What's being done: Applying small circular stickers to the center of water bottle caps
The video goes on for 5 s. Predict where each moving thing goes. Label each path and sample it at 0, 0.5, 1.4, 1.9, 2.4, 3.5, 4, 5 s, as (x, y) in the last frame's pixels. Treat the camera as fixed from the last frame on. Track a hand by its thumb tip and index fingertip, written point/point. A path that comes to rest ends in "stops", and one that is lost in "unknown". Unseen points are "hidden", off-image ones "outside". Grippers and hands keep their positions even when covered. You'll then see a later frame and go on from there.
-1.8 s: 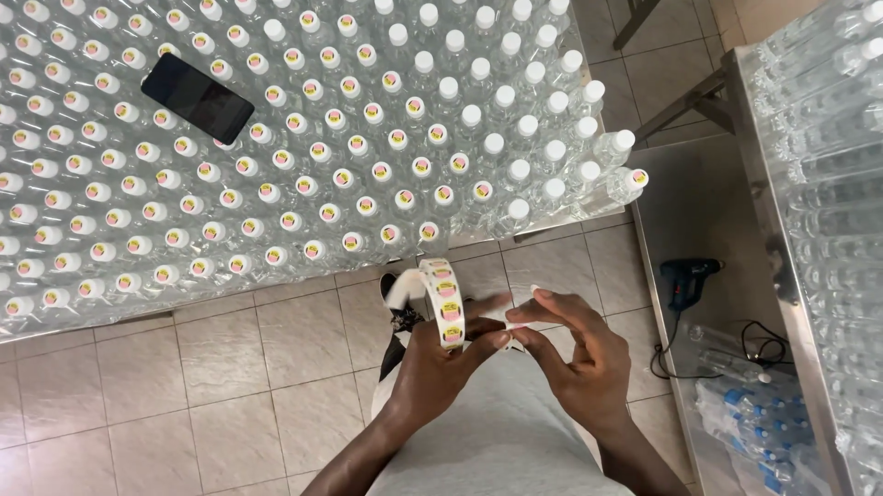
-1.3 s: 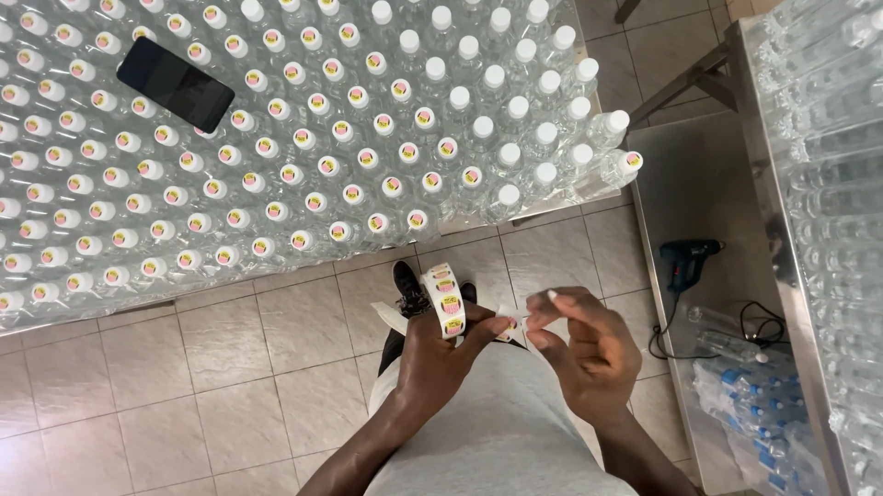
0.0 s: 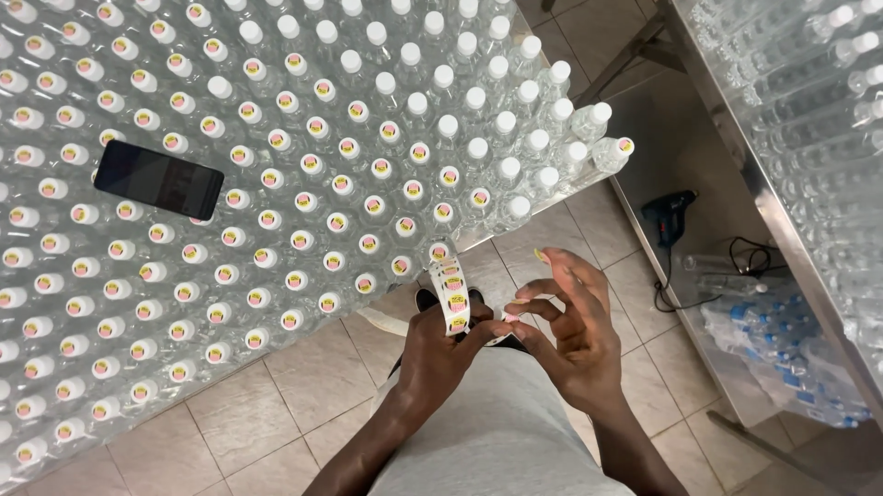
strip of round stickers: (455, 299) (459, 299) (472, 284) (475, 279) (479, 273) (490, 259) (505, 248) (526, 246)
left hand: (508, 323)/(494, 326) (500, 319)/(503, 304) (522, 300)/(512, 318) (525, 293)/(517, 308) (530, 285)/(523, 298) (540, 269)/(536, 281) (557, 255)/(552, 270) (577, 250)/(575, 266)
right hand: (518, 328)/(559, 269) (515, 321)/(552, 262) (525, 204)/(543, 165) (518, 200)/(510, 177) (551, 170)/(568, 133) (583, 143)/(599, 109) (579, 137)/(583, 110) (604, 102)/(600, 95)

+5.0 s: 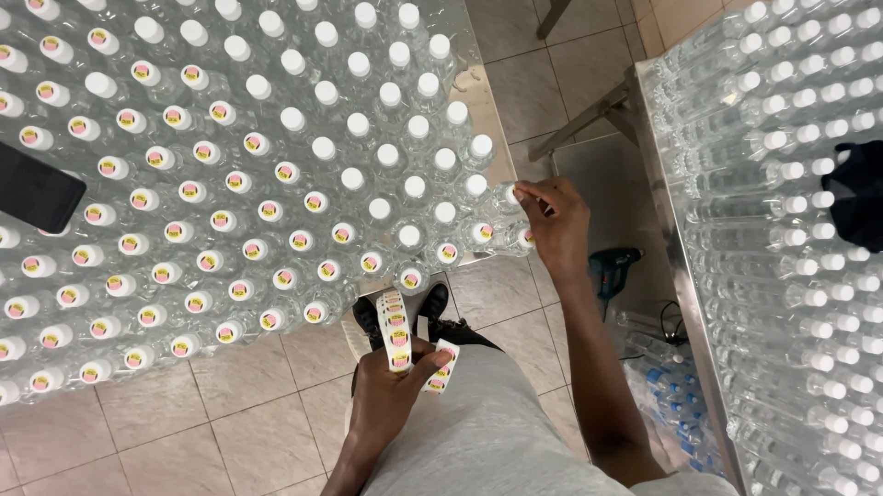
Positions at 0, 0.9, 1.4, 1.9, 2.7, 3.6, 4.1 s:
strip of round stickers: (397, 335) (411, 335) (394, 340) (380, 340) (396, 339) (374, 343) (302, 379)
left hand: (445, 351)/(444, 364) (460, 352)/(457, 363) (441, 359)/(438, 368) (427, 361)/(422, 373) (444, 357)/(439, 368) (429, 352)/(424, 351) (354, 383)/(356, 359)
right hand: (519, 194)/(517, 185) (486, 234)/(496, 222) (486, 231)/(487, 235) (481, 233)/(486, 234) (484, 223)/(485, 233) (430, 372)/(420, 339) (357, 385)/(350, 371)

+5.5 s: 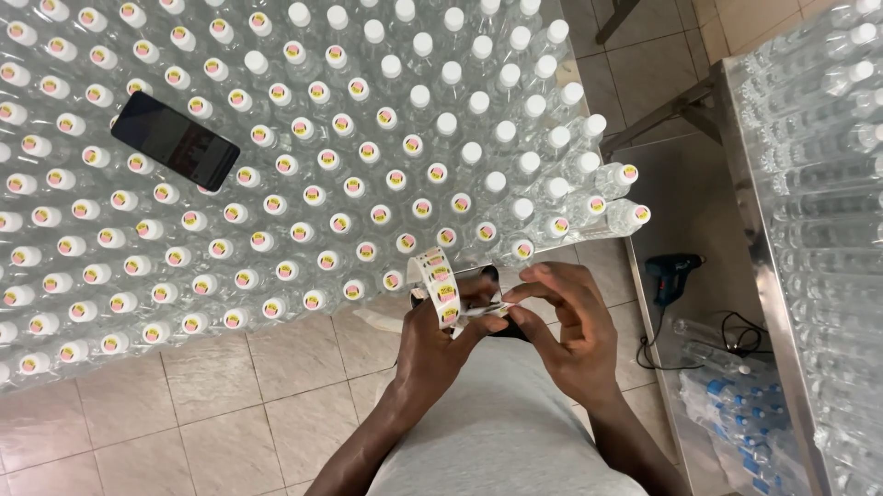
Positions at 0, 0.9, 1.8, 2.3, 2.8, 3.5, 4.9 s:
strip of round stickers: (444, 291) (488, 260) (483, 267) (404, 327) (392, 333) (394, 323) (406, 302)
left hand: (503, 314)/(492, 283) (549, 288)/(529, 256) (543, 285)/(516, 284) (470, 366)/(450, 378) (459, 367)/(443, 380) (457, 355)/(442, 367) (465, 333)/(456, 346)
right hand: (516, 310)/(536, 267) (561, 275)/(589, 227) (582, 256)/(610, 217) (536, 213)/(544, 184) (527, 202)/(525, 179) (564, 186)/(570, 161) (594, 158)/(607, 130)

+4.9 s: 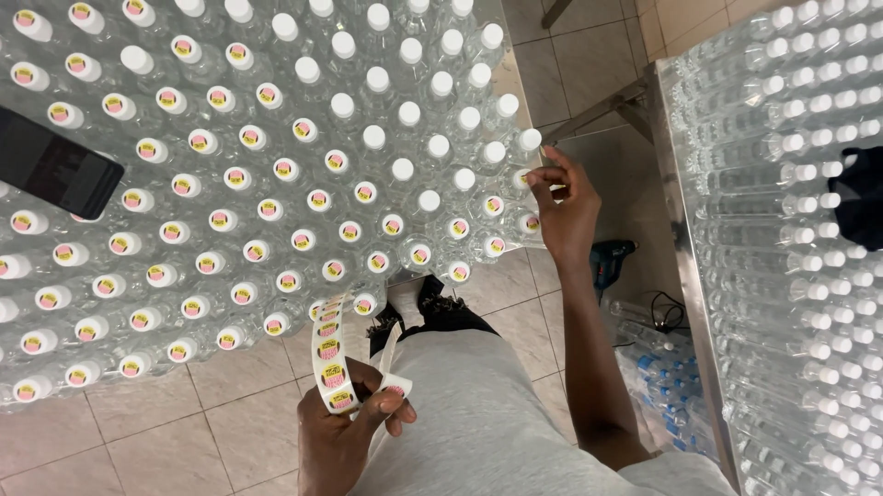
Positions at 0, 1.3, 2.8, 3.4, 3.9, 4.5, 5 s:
strip of round stickers: (330, 355) (354, 337) (325, 329) (288, 338) (287, 354) (338, 338) (378, 324)
left hand: (395, 388)/(386, 399) (421, 362)/(411, 375) (378, 332)/(385, 305) (354, 343)/(356, 349) (342, 365)/(351, 339) (410, 356)/(391, 364) (436, 334)/(445, 311)
right hand: (531, 179)/(544, 151) (535, 134)/(533, 137) (387, 327)/(373, 314) (351, 358)/(344, 345) (364, 367)/(368, 323) (432, 364)/(442, 328) (462, 329)/(480, 268)

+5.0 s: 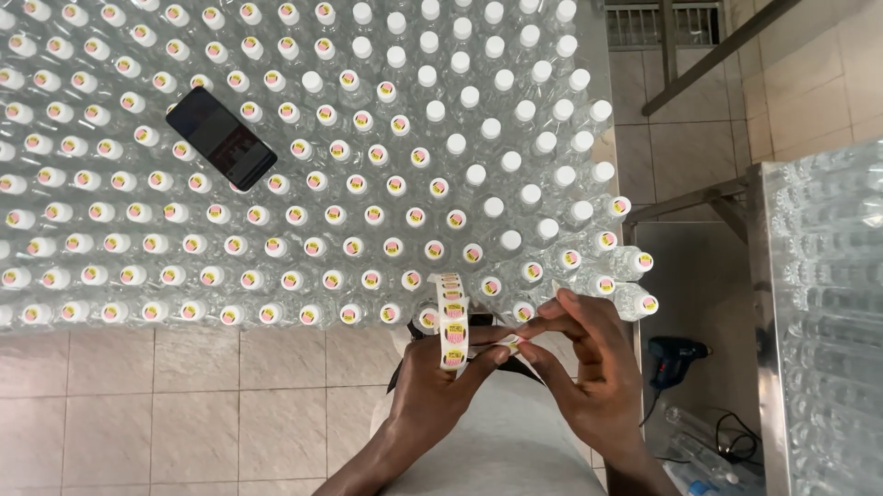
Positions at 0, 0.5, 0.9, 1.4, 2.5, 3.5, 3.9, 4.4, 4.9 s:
strip of round stickers: (454, 325) (495, 324) (511, 322) (513, 319) (473, 318) (354, 348) (332, 364) (337, 356) (341, 352)
left hand: (505, 348)/(515, 332) (532, 335)/(544, 323) (558, 332)/(559, 323) (569, 339)/(563, 347) (522, 334)/(523, 327) (411, 435)/(414, 432) (389, 434)/(381, 435) (392, 433)/(380, 429) (396, 426)/(386, 426)
right hand: (530, 351)/(562, 295) (568, 340)/(588, 292) (585, 331)/(606, 303) (604, 345)/(646, 294) (540, 331)/(549, 297) (512, 239)/(525, 210) (511, 235)/(511, 210) (518, 229)/(520, 201) (549, 224)/(565, 201)

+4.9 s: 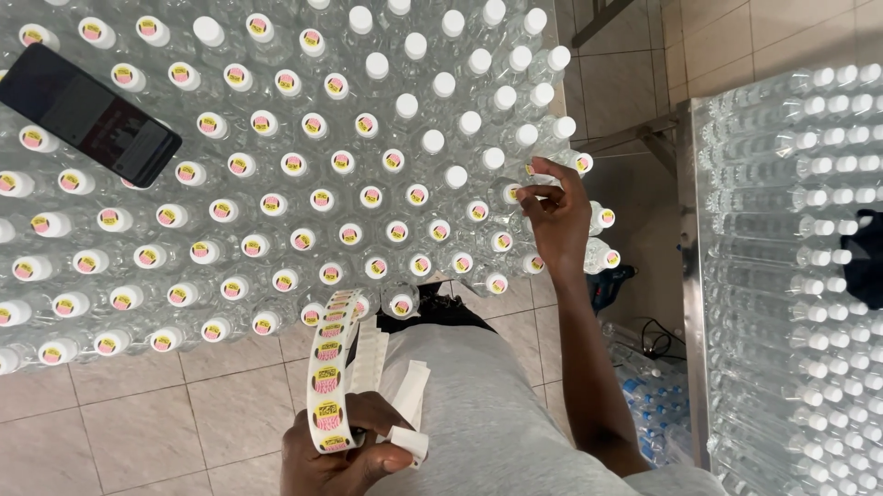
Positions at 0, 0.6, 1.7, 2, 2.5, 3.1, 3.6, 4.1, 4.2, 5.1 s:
strip of round stickers: (328, 378) (337, 367) (340, 362) (348, 358) (349, 368) (358, 358) (347, 364) (329, 321) (324, 327) (319, 331)
left hand: (407, 449)/(393, 444) (414, 436)/(402, 429) (418, 423)/(410, 421) (421, 418)/(407, 408) (429, 423)/(429, 424) (436, 410)/(437, 410) (429, 413)/(425, 416) (402, 331)/(404, 317) (397, 338)/(402, 325) (383, 340)/(383, 329)
right hand: (520, 191)/(535, 166) (513, 190)/(536, 149) (551, 166)/(564, 141) (554, 162)/(565, 138) (574, 122)/(569, 125) (564, 125)/(562, 119) (563, 112)/(562, 119) (486, 291)/(465, 288) (423, 365)/(417, 330) (405, 340)/(402, 337)

